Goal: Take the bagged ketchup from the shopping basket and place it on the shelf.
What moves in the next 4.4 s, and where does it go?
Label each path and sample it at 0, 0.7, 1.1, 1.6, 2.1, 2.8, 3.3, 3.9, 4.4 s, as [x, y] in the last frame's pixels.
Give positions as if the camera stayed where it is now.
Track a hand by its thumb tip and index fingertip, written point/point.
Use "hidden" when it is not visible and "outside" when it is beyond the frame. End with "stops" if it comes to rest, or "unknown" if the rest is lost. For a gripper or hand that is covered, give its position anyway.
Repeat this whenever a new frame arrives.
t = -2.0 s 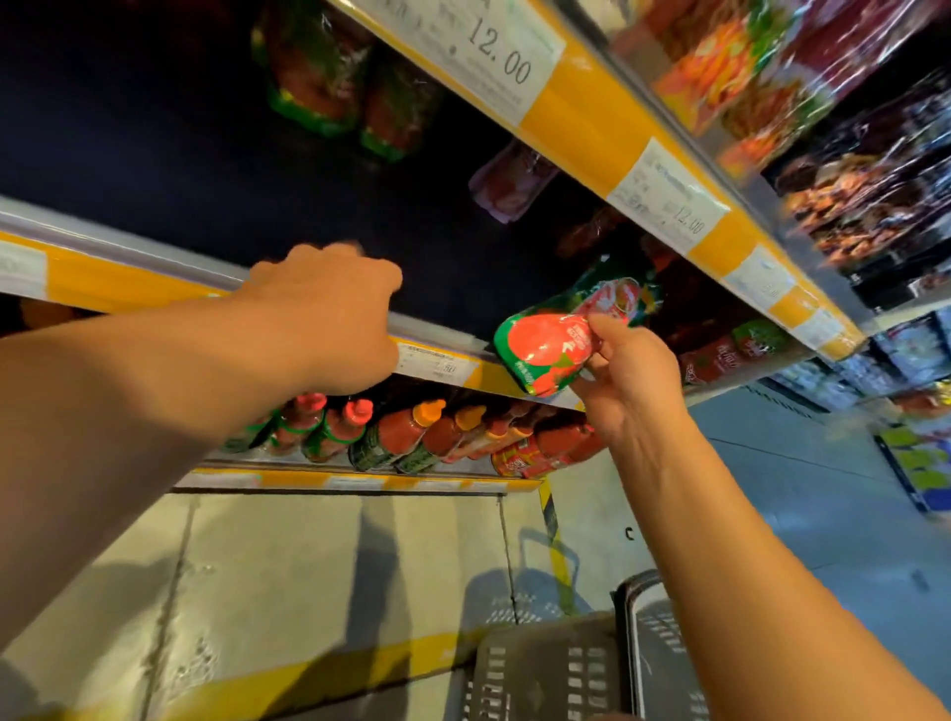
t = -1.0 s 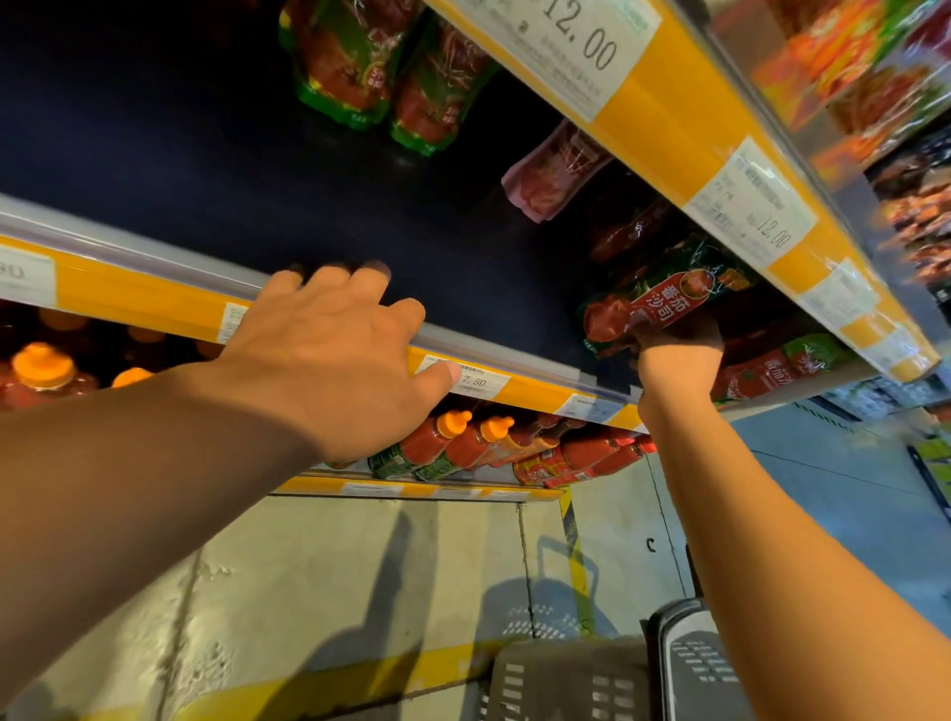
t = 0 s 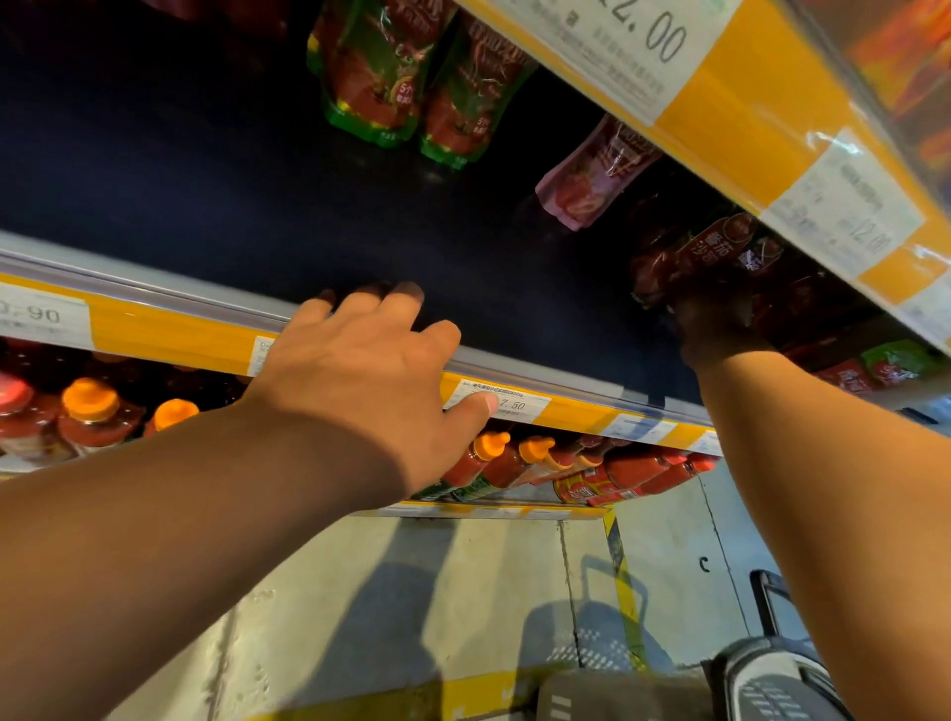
green ketchup pouch with red cap: [695, 256] [686, 274] stops
left hand: [504, 384]/[460, 317] [449, 450]/[424, 363] unknown
right hand: [667, 275]/[680, 267] [512, 470]/[526, 395] [86, 679]/[171, 477] unknown

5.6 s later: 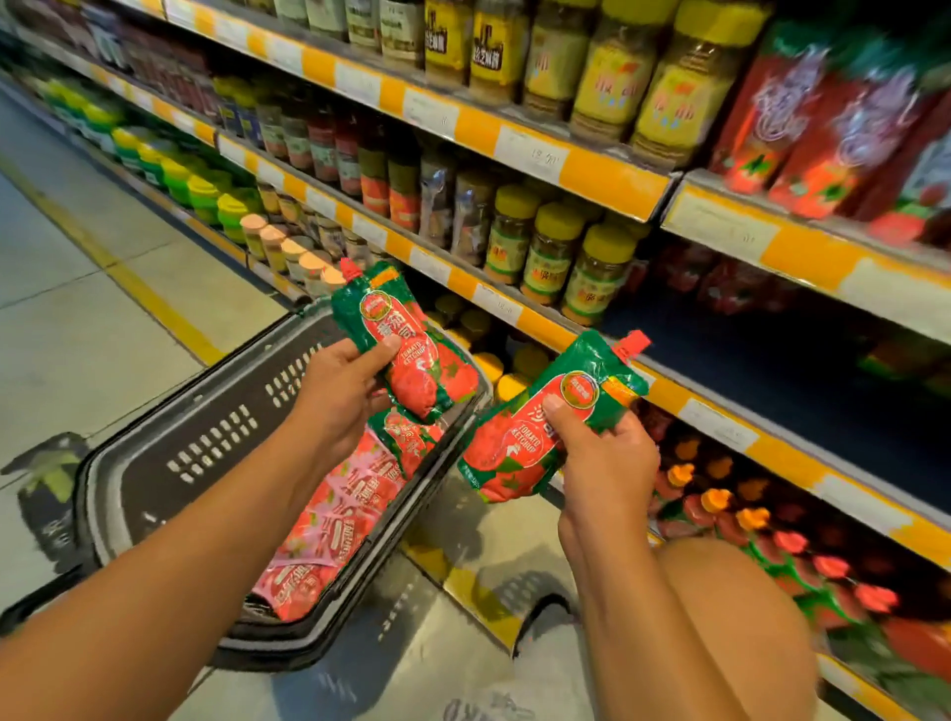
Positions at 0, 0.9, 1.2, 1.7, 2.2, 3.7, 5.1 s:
green ketchup pouch with red cap: [547, 419] outside outside outside outside outside outside
green ketchup pouch with red cap: [404, 342] outside outside outside outside outside outside
left hand: [399, 345]/[404, 347] outside outside outside outside outside outside
right hand: [548, 403]/[567, 392] outside outside outside outside outside outside

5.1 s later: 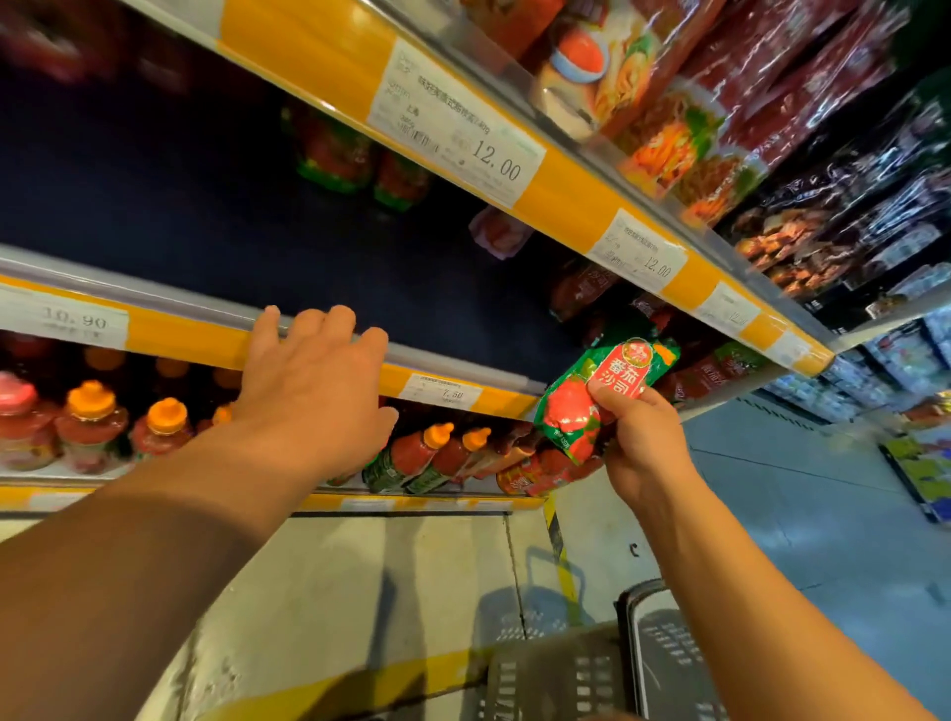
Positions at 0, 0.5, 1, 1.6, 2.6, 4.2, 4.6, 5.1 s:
green ketchup pouch with red cap: [603, 387] [599, 334] [602, 331] [607, 310] [595, 308] stops
left hand: [409, 407]/[383, 340] [435, 378]/[391, 347] [439, 376]/[397, 339] [437, 376]/[399, 335] [433, 371]/[401, 325] unknown
right hand: [588, 386]/[594, 379] [591, 355]/[606, 339] [584, 345]/[604, 324] [618, 322]/[622, 322] [533, 379]/[548, 345] unknown

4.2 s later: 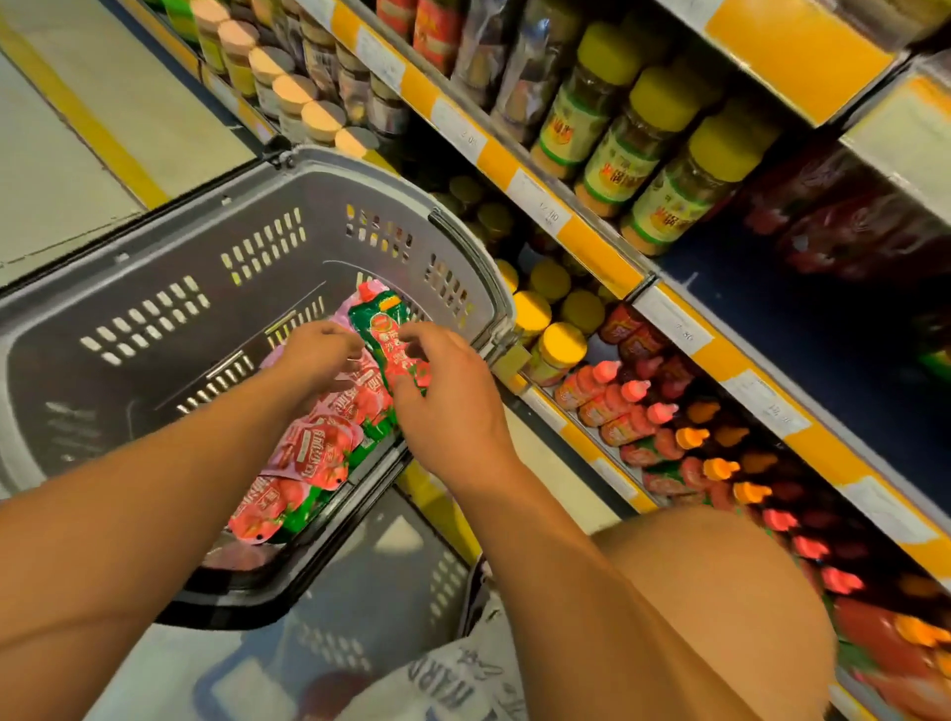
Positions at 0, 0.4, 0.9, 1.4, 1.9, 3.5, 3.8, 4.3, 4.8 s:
green ketchup pouch with red cap: [392, 337] [394, 318] [389, 313] [378, 304] [416, 322] outside outside outside outside
pink ketchup pouch with green cap: hidden hidden hidden [293, 448] [293, 448] [593, 285] outside outside outside
left hand: [358, 348]/[363, 346] [387, 354]/[392, 349] unknown
right hand: [398, 366]/[398, 320] [394, 358]/[391, 315] [418, 345]/[414, 315] [390, 351]/[431, 303] [399, 353]/[413, 336] outside outside outside outside

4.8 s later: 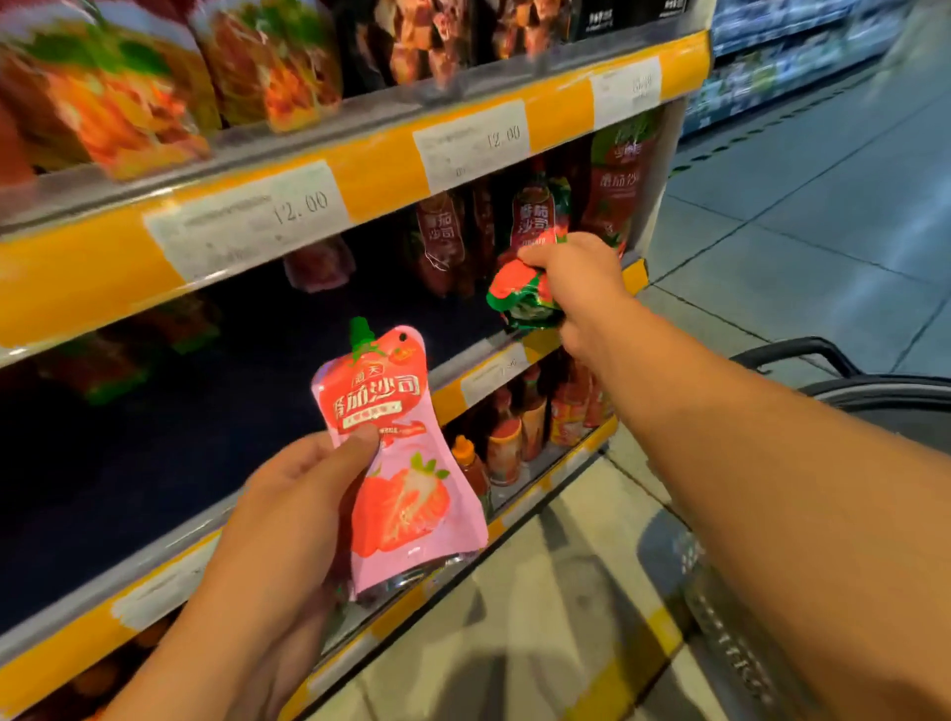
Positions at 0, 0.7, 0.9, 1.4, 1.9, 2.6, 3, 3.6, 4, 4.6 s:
green ketchup pouch with red cap: [532, 250] [493, 238] stops
pink ketchup pouch with green cap: [398, 458] [375, 449] [367, 448] [361, 452] [332, 442] [251, 421] [315, 318] [323, 284] [328, 267] [268, 273]
left hand: [390, 411]/[402, 426] [363, 422]/[380, 436] [356, 421]/[374, 433] [350, 426]/[366, 436] [320, 415]/[336, 426] [252, 425]/[239, 411] [269, 466]/[248, 466] [275, 471]/[251, 451] [262, 483]/[250, 465] [258, 487]/[251, 470]
right hand: [517, 254]/[531, 256] [518, 262]/[534, 215] [524, 272]/[535, 223] [512, 283]/[545, 227] [540, 255]/[575, 216] [267, 399]/[286, 400] [305, 278]/[332, 282] [283, 307]/[334, 259] [326, 321]/[356, 281] [298, 297]/[300, 284]

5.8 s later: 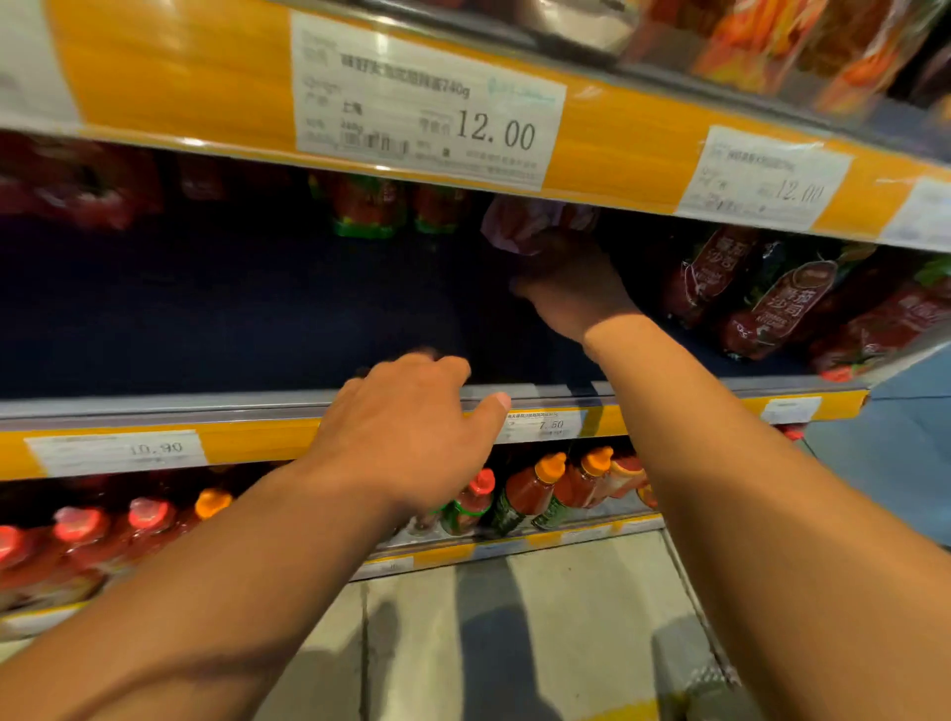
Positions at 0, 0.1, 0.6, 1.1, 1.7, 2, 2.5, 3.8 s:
left hand: [508, 386]/[473, 366] [501, 397]/[462, 366] [100, 602]/[131, 615] unknown
right hand: [515, 281]/[517, 257] [514, 296]/[521, 271] [361, 441]/[386, 374] unknown

